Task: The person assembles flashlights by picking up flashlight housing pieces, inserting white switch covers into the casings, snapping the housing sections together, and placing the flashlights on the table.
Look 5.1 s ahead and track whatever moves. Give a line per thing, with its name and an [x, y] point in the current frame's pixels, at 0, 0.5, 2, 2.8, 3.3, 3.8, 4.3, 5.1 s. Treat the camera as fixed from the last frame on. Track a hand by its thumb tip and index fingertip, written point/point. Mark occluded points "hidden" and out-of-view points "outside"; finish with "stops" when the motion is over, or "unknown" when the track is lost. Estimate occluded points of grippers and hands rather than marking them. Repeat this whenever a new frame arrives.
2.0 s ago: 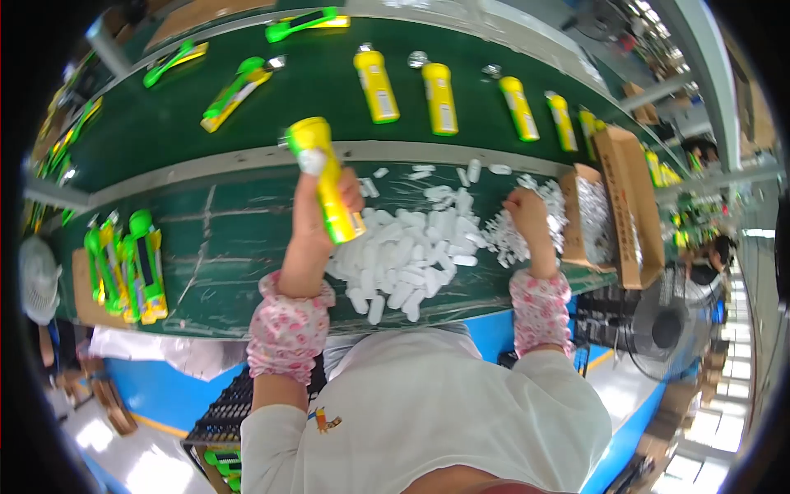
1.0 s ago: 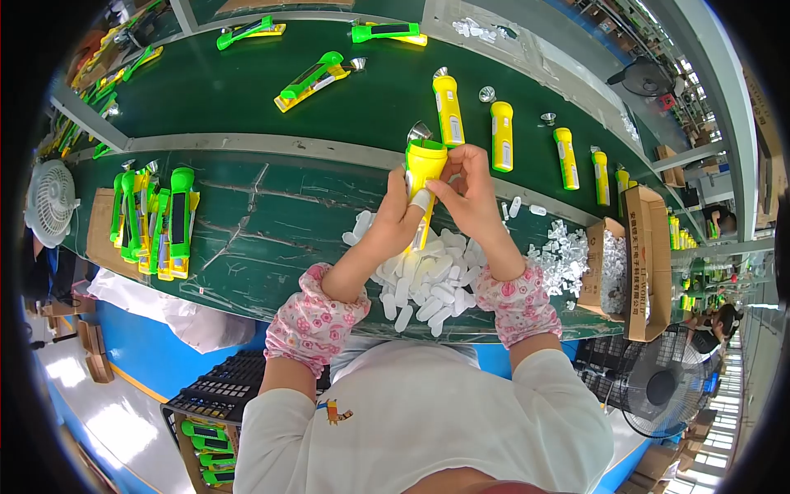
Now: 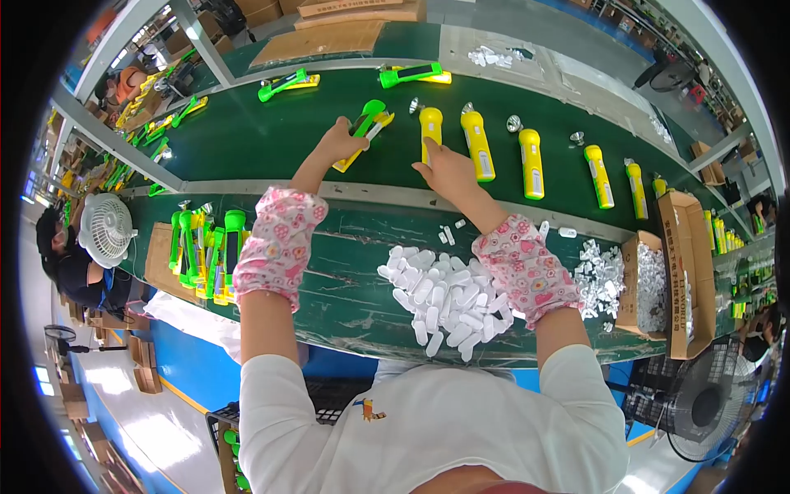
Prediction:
yellow and green flashlight: [431, 133] [448, 150] stops
yellow and green flashlight: [364, 133] [373, 198] [391, 216] [376, 221] [421, 213] [413, 222] [400, 230] [409, 237]
white oval switch cover: hidden hidden [412, 206] [393, 218] [405, 196] hidden hidden hidden
left hand: [365, 145]/[349, 128] [370, 186]/[384, 187] [391, 197]/[416, 181] [390, 205]/[403, 198] [378, 189]/[406, 186] [384, 193]/[411, 198] [415, 211]/[427, 197] [437, 228]/[433, 206]
right hand: [417, 167]/[431, 138] [426, 254]/[417, 238] [425, 226]/[440, 180] [416, 237]/[415, 205] [434, 243]/[428, 208] [556, 277]/[565, 269] [440, 210]/[439, 202] [442, 219]/[448, 184]

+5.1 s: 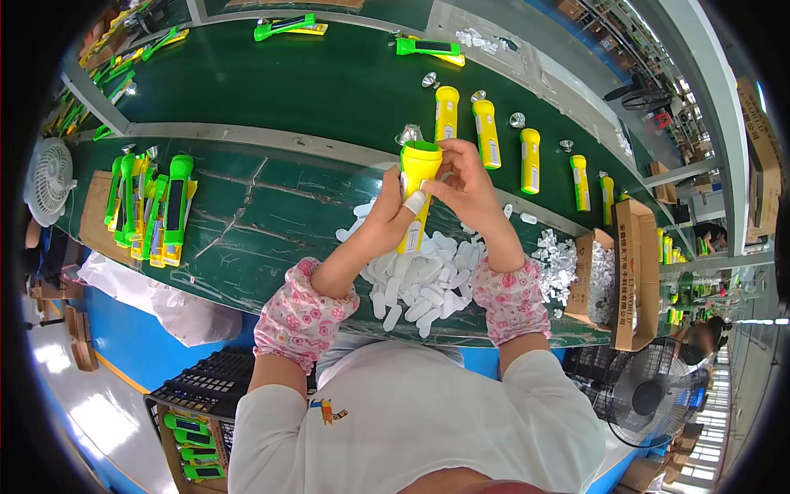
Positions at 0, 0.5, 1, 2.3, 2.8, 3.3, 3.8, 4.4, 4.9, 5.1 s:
yellow and green flashlight: [416, 195] [393, 97] [394, 93] [433, 112] stops
yellow and green flashlight: [430, 49] [430, 47] [443, 56] [382, 171] [386, 172] [361, 163] [347, 167] [376, 175] [331, 169] [353, 170]
white oval switch cover: hidden hidden hidden [367, 154] [373, 165] [335, 154] [335, 170] [373, 158] hidden hidden
left hand: [418, 194]/[415, 171] [397, 81]/[394, 82] [406, 90]/[390, 73] [347, 152]/[382, 141] [364, 162]/[372, 141] [333, 149]/[340, 137] [332, 155]/[350, 148] [348, 153]/[385, 160] [318, 144]/[347, 150] [340, 150]/[361, 144]
right hand: [425, 185]/[437, 150] [452, 58]/[455, 33] [460, 78]/[467, 61] [368, 157]/[366, 140] [374, 171]/[382, 141] [380, 181]/[387, 149] [364, 198]/[364, 161] [407, 231]/[406, 194] [517, 266]/[518, 255] [518, 267]/[521, 260]

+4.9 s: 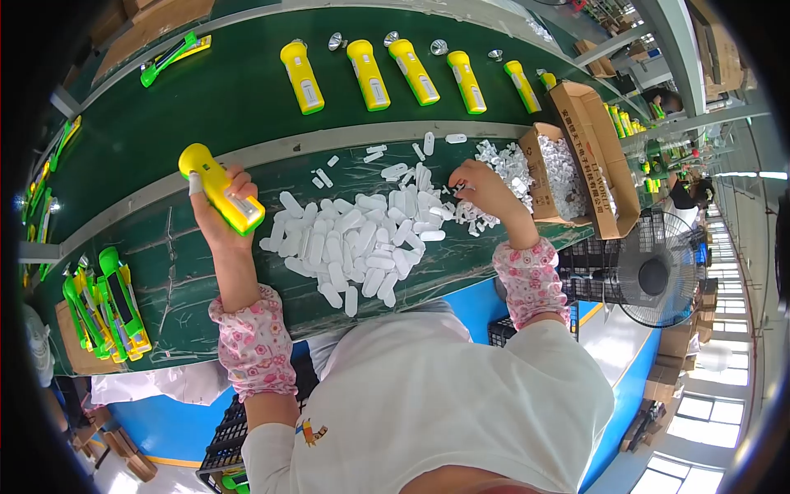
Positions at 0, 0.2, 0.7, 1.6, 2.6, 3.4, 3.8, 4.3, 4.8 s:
yellow and green flashlight: [222, 189] [245, 177] [291, 181] [278, 172] [279, 75] [276, 78] [287, 72] [322, 70] [322, 70]
black plastic crate: [225, 438] [225, 438] [225, 438] [225, 438] [225, 438] [304, 475] [267, 468] [180, 448] [180, 448]
small white switch button: hidden [456, 189] [309, 156] hidden hidden hidden hidden hidden hidden
left hand: [192, 177]/[223, 165] [218, 168]/[237, 150] [266, 172]/[281, 152] [264, 184]/[251, 163] [173, 243]/[144, 253] [281, 452]/[269, 460] [234, 456]/[230, 461] [334, 385]/[345, 392] [235, 370]/[250, 367]
right hand: [460, 194]/[456, 183] [462, 194]/[461, 186] [320, 158]/[316, 151] [274, 162]/[267, 119] [277, 91]/[292, 86] [272, 97]/[291, 76] [281, 94]/[303, 80] [335, 149]/[347, 123] [232, 199]/[224, 196]

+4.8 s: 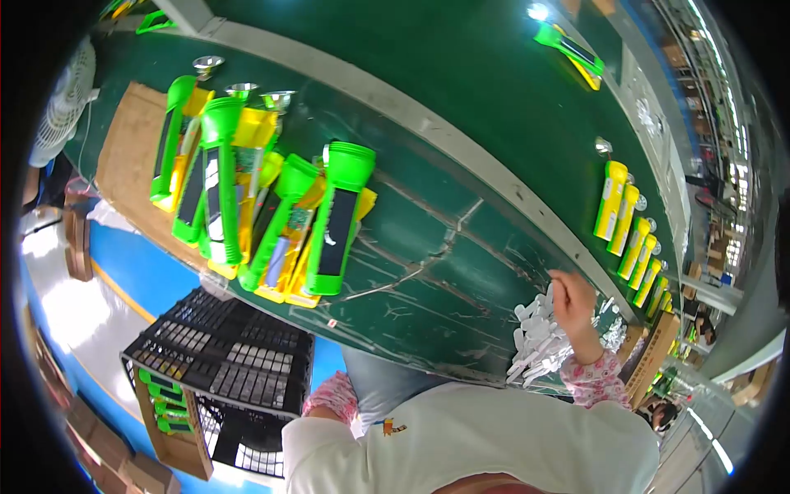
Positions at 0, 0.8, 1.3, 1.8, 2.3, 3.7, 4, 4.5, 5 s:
yellow and green flashlight: [570, 54] [570, 54] [586, 77] [537, 278] [519, 251] [557, 282] [565, 277] [514, 249] [497, 268]
white oval switch cover: hidden hidden hidden hidden hidden [562, 278] [534, 250] [487, 218] hidden
left hand: [361, 354]/[373, 356] [410, 359]/[420, 348] [521, 291]/[534, 275] [525, 263]/[540, 259] [533, 238]/[543, 243] [550, 267]/[567, 234] [535, 231]/[557, 222] [503, 220]/[513, 204] [519, 212]/[521, 203]
right hand: [554, 279]/[554, 274] [590, 100]/[606, 65] [596, 102]/[601, 79] [518, 312]/[570, 292] [537, 348]/[576, 349] [557, 289]/[575, 272] [563, 305]/[618, 273] [528, 290]/[546, 254] [511, 309]/[524, 269]

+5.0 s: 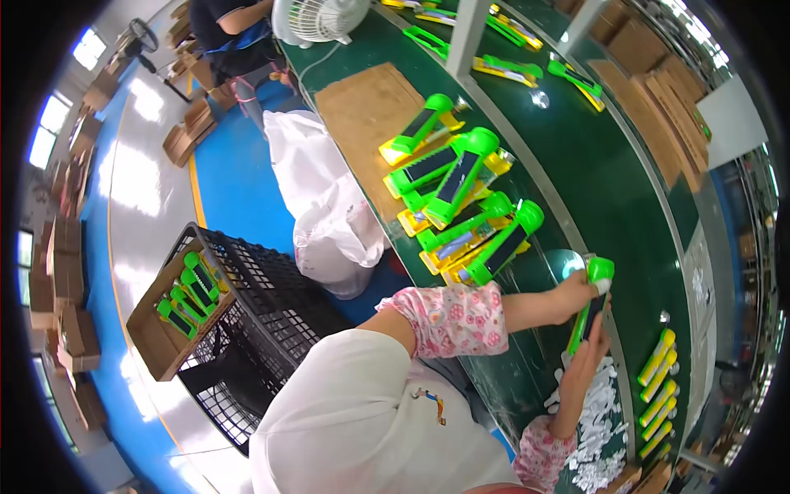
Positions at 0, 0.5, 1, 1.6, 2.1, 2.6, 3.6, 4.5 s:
yellow and green flashlight: [591, 305] [587, 294] [581, 301] [599, 315] [594, 306] [594, 305] [610, 300] [662, 300]
small white switch button: hidden hidden hidden [630, 345] [618, 298] [617, 301] hidden hidden
left hand: [607, 284]/[608, 284] [604, 279]/[603, 298] [607, 293]/[605, 316] [610, 305]/[611, 304] [602, 295]/[608, 286] [606, 306]/[610, 290] [616, 295]/[618, 283] [264, 418]/[253, 297]
right hand: [587, 343]/[603, 317] [602, 461]/[611, 470] [602, 453]/[607, 454] [634, 349]/[638, 344] [623, 303]/[625, 298] [619, 304]/[626, 300] [600, 326]/[612, 304] [652, 290]/[666, 288]

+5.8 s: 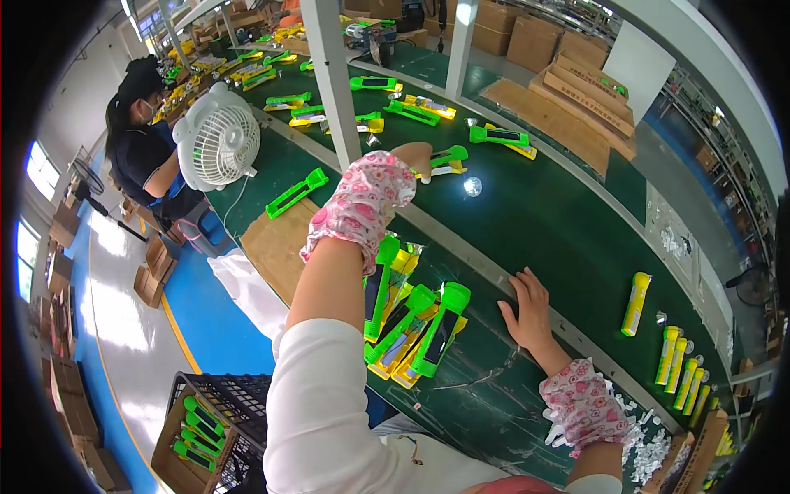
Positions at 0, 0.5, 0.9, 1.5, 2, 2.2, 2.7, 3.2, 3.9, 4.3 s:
yellow and green flashlight: [439, 162] [508, 283] [559, 388] [561, 345] [554, 364] [556, 369] [585, 366] [587, 360] [554, 353] [551, 359]
white oval switch cover: hidden hidden hidden hidden hidden [617, 376] [598, 363] [577, 357] [539, 335] hidden
left hand: [427, 180]/[420, 166] [504, 295]/[483, 270] [554, 381]/[554, 361] [559, 320]/[573, 336] [563, 343]/[579, 355] [567, 347]/[580, 351] [570, 342]/[593, 339] [572, 354]/[585, 335] [551, 338]/[556, 329] [561, 341]/[559, 330]
right hand: [503, 304]/[514, 278] [549, 282]/[524, 270] [592, 342]/[578, 338] [586, 396]/[590, 384] [604, 397]/[611, 384] [610, 378]/[614, 363] [602, 362]/[607, 346] [594, 375]/[624, 350] [563, 381]/[574, 356] [556, 384]/[565, 358]

